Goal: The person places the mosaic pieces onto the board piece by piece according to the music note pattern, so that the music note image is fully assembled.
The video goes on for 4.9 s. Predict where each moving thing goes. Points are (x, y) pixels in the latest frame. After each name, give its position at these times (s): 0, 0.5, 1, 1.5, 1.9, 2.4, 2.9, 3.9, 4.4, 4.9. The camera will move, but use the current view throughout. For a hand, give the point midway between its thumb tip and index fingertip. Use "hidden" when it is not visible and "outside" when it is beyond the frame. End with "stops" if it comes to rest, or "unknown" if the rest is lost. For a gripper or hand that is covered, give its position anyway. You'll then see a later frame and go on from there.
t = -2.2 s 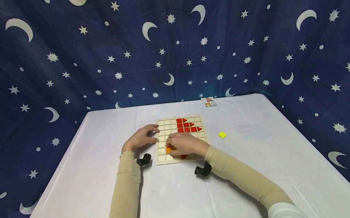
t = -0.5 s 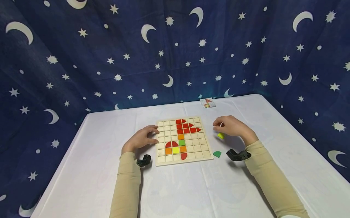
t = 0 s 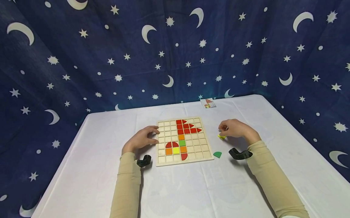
yellow square tile: (222, 137) (221, 135) (220, 134) (207, 135) (181, 152) (176, 156) stops
green quarter-circle tile: (218, 154) (218, 154) (218, 154) (218, 154) hidden hidden hidden (218, 155) (215, 148) (215, 144)
right hand: (222, 133) (224, 136) (223, 136) (211, 138) (184, 154) (180, 157) (180, 158) (221, 157) (219, 150) (217, 146)

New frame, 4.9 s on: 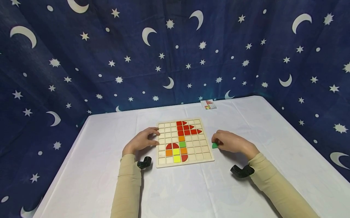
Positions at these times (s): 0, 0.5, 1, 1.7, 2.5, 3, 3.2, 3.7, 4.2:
green quarter-circle tile: (215, 145) (208, 141) (174, 154) (171, 159) (170, 159) (170, 159) (169, 159) stops
right hand: (217, 147) (210, 143) (175, 156) (172, 161) (171, 161) (171, 161) (171, 160) (172, 164) (172, 165)

